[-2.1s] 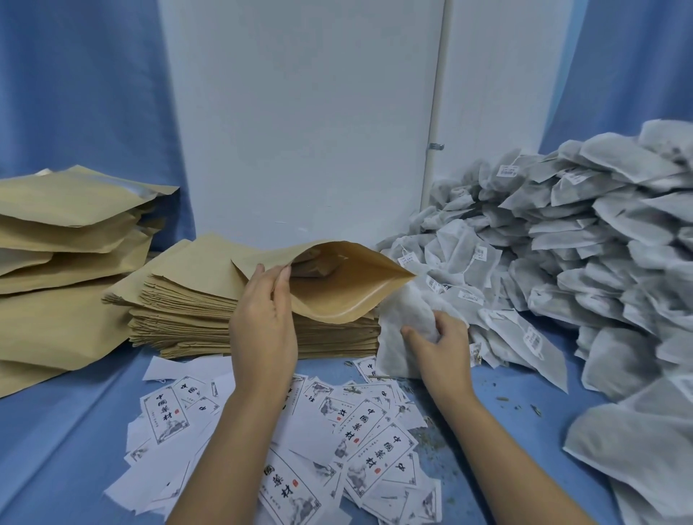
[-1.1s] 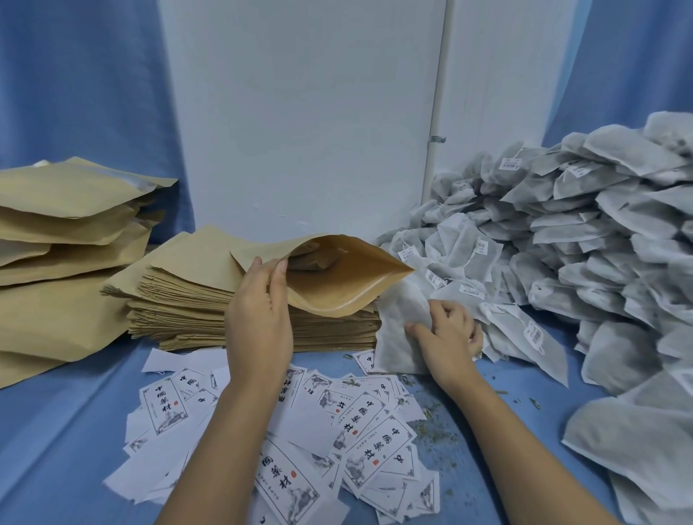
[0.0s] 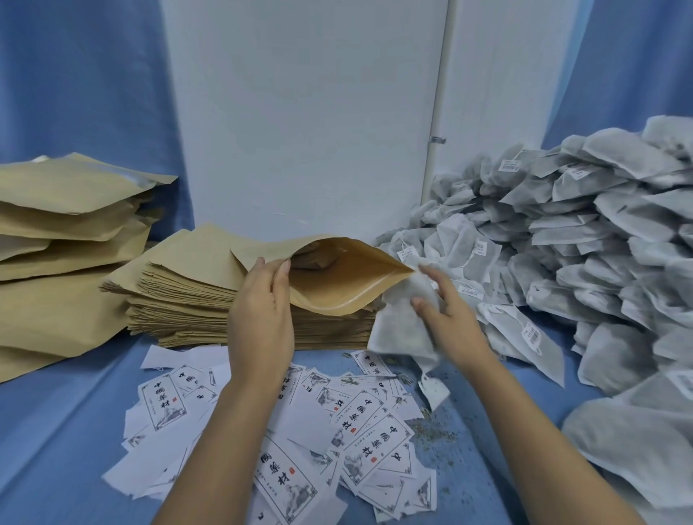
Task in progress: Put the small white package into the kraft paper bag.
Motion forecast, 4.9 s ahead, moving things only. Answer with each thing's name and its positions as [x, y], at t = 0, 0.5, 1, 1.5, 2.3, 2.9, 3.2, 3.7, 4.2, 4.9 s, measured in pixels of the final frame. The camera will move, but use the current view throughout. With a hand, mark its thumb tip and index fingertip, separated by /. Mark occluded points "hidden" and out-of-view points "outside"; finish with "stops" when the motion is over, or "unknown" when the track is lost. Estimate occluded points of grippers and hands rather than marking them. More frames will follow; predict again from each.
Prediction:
kraft paper bag: [323, 273] [322, 273] [318, 263] [329, 263] [332, 263] [342, 271] [342, 270] [337, 269] [340, 262] [340, 263]
bunch of small white packages: [406, 319] [430, 329] [367, 302] hidden hidden hidden hidden hidden hidden hidden
small white package: [467, 296] [467, 296] [467, 296] [467, 296] [467, 296] [467, 296] [456, 298] [413, 320] [364, 265] hidden
left hand: [281, 266]/[287, 262] [284, 267]/[290, 263] [303, 279]/[307, 273] [335, 274]/[331, 278] [314, 270]/[314, 266] [309, 270]/[310, 263] [306, 269]/[311, 267] [298, 267]/[306, 268] [325, 278]/[323, 268] [316, 268]/[317, 259]
right hand: [415, 299]/[416, 262] [431, 308]/[410, 302] [368, 271]/[361, 278] [341, 259]/[345, 250] [361, 256]/[352, 272] [438, 334]/[448, 314] [422, 320]/[417, 284] [431, 289]/[413, 286] [368, 266]/[376, 248] [365, 261]/[363, 262]

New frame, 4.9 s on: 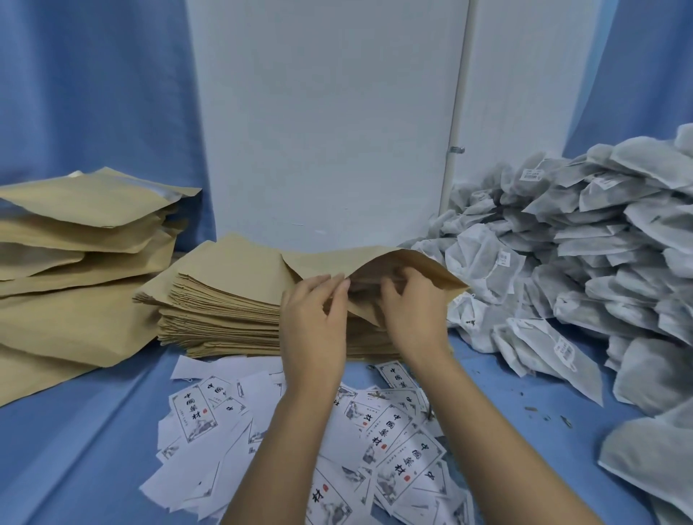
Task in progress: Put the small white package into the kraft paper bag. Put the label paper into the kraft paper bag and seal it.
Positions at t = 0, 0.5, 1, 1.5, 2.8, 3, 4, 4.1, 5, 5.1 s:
kraft paper bag: [368, 276] [373, 277] [369, 276] [368, 280] [369, 279] [378, 281] [382, 284] [381, 284] [377, 285] [375, 285]
printed label paper: hidden hidden hidden [328, 391] [378, 296] [375, 300] hidden hidden hidden hidden
left hand: [345, 281]/[344, 272] [336, 294]/[346, 282] [334, 284]/[338, 274] [323, 286]/[328, 277] [334, 293]/[340, 289] [342, 298]/[349, 301] [349, 306]/[344, 313] [358, 316]/[352, 327] [358, 325]/[348, 330] [353, 324]/[343, 330]
right hand: [391, 273]/[388, 274] [390, 286]/[383, 295] [362, 300]/[356, 314] [303, 405]/[307, 363] [404, 294]/[393, 286] [396, 298]/[387, 294] [347, 295]/[339, 347] [355, 306]/[359, 333] [382, 316]/[396, 330] [381, 314]/[394, 329]

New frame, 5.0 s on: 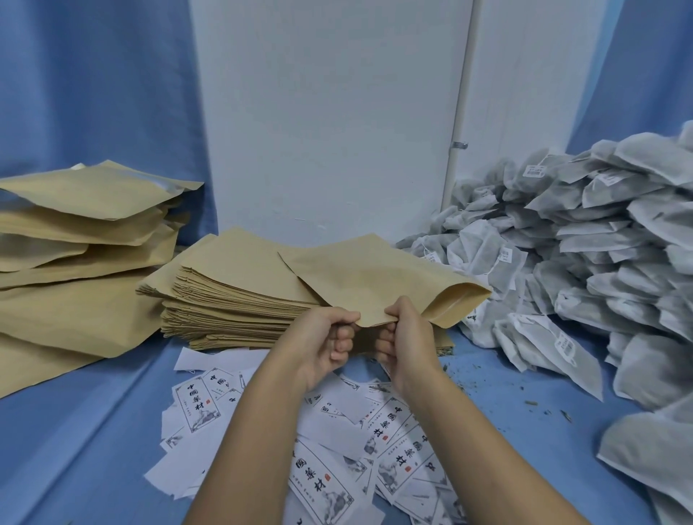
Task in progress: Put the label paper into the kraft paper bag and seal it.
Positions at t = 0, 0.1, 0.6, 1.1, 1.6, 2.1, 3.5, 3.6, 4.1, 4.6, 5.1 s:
kraft paper bag: [379, 279] [377, 279] [377, 279] [373, 280] [352, 287] [344, 293] [305, 290] [305, 289] [314, 288] [338, 289] [366, 287]
left hand: [360, 318]/[350, 324] [356, 317]/[346, 323] [355, 320]/[347, 325] [346, 317]/[342, 330] [336, 334]/[336, 346] [345, 332]/[352, 348] [352, 340]/[350, 359] [342, 335]/[345, 354] [342, 329]/[346, 349] [352, 334]/[349, 358] [300, 324]/[301, 333]
right hand: [384, 310]/[398, 323] [383, 308]/[396, 322] [400, 308]/[412, 323] [383, 313]/[391, 329] [360, 339]/[376, 351] [358, 336]/[363, 352] [356, 343]/[363, 351] [362, 341]/[370, 346] [371, 331]/[373, 343] [353, 339]/[344, 357] [380, 335]/[376, 341]

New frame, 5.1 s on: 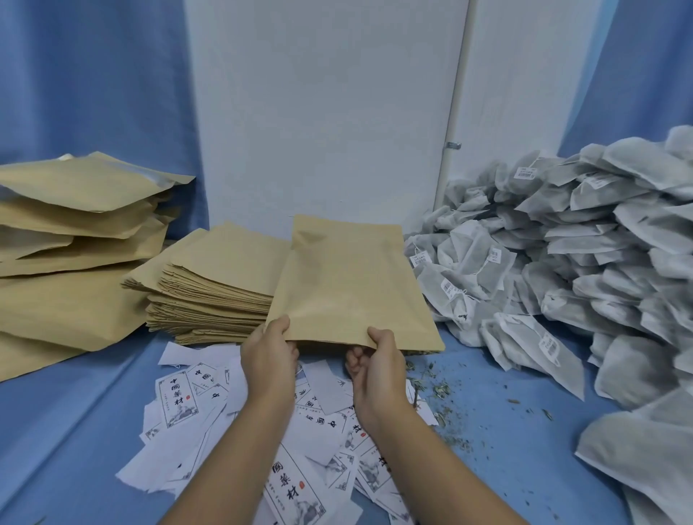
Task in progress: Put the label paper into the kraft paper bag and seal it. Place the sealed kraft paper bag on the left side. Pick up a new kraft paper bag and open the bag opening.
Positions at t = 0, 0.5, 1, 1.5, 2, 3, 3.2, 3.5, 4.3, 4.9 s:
kraft paper bag: [351, 284] [324, 287] [306, 285] [244, 244] [41, 160] [77, 180] stops
kraft paper bag: hidden hidden hidden [358, 280] [358, 280] [340, 276] [302, 272] [291, 260] [312, 281] [315, 281]
left hand: [287, 320]/[288, 329] [285, 305]/[283, 302] [278, 310]/[267, 304] [229, 267]/[216, 247] [49, 179]/[58, 182] [227, 263]/[237, 250] [201, 246]/[188, 239] [222, 276]/[229, 234] [336, 307]/[346, 301] [338, 365]/[342, 340]
right hand: [367, 333]/[362, 338] [346, 324]/[327, 334] [340, 326]/[343, 326] [305, 292]/[301, 280] [99, 175]/[103, 179] [297, 287]/[290, 274] [316, 301]/[287, 283] [332, 321]/[292, 268] [341, 320]/[337, 318] [337, 330]/[352, 340]

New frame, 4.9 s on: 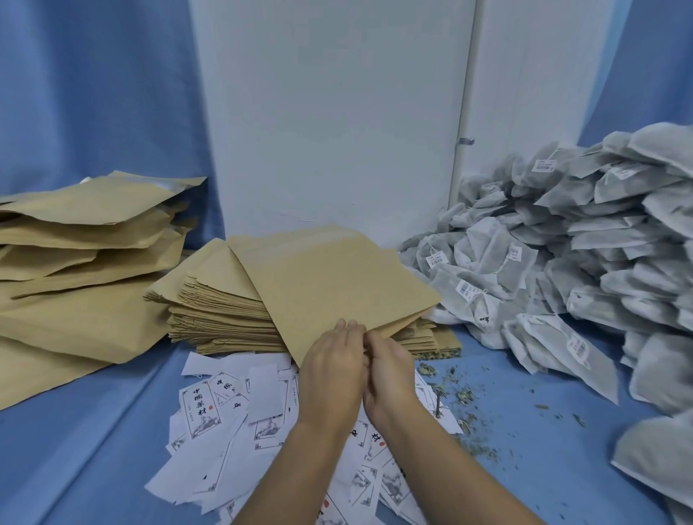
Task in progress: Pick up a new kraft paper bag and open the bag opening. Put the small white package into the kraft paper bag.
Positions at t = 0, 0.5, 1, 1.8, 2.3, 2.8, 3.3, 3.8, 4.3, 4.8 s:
kraft paper bag: [330, 285] [334, 289] [358, 280] [332, 279] [330, 285] [345, 283] [353, 284] [394, 271] [416, 286] [353, 257]
bunch of small white packages: [564, 351] [564, 351] [564, 351] [564, 351] [564, 351] [564, 351] [564, 351] [564, 351] [569, 351] [486, 292]
left hand: [357, 372]/[360, 347] [355, 360]/[362, 339] [293, 343]/[286, 287] [311, 333]/[310, 310] [286, 297]/[252, 264] [320, 286]/[301, 252] [330, 292]/[326, 267] [344, 266]/[342, 237] [374, 272]/[373, 243] [291, 258]/[293, 234]
right hand: [355, 336]/[370, 347] [358, 338]/[366, 342] [363, 312]/[360, 311] [382, 321]/[357, 272] [396, 304]/[389, 269] [386, 280]/[395, 266] [436, 272]/[413, 267] [502, 309]/[526, 287] [538, 346]/[548, 323] [529, 281]/[544, 271]

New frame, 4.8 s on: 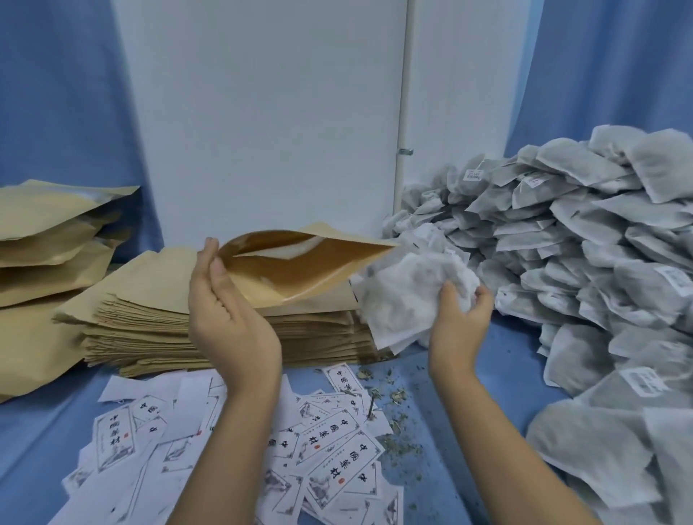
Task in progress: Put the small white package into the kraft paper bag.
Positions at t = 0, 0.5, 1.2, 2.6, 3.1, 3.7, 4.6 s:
kraft paper bag: [298, 265] [264, 283] [274, 286] [290, 283] [299, 281] [305, 283] [305, 284]
bunch of small white packages: [414, 294] [385, 338] [370, 291] hidden hidden hidden hidden
left hand: [207, 270]/[213, 245] [219, 276]/[214, 252] [311, 306]/[294, 277] [308, 288]/[298, 272] [309, 289]/[303, 276] [270, 269]/[270, 259] [257, 268]/[264, 260]
right hand: [451, 282]/[463, 273] [381, 297]/[363, 268] [384, 290]/[380, 285] [306, 290]/[298, 312] [318, 286]/[308, 297] [395, 330]/[391, 328] [401, 323]/[394, 307]

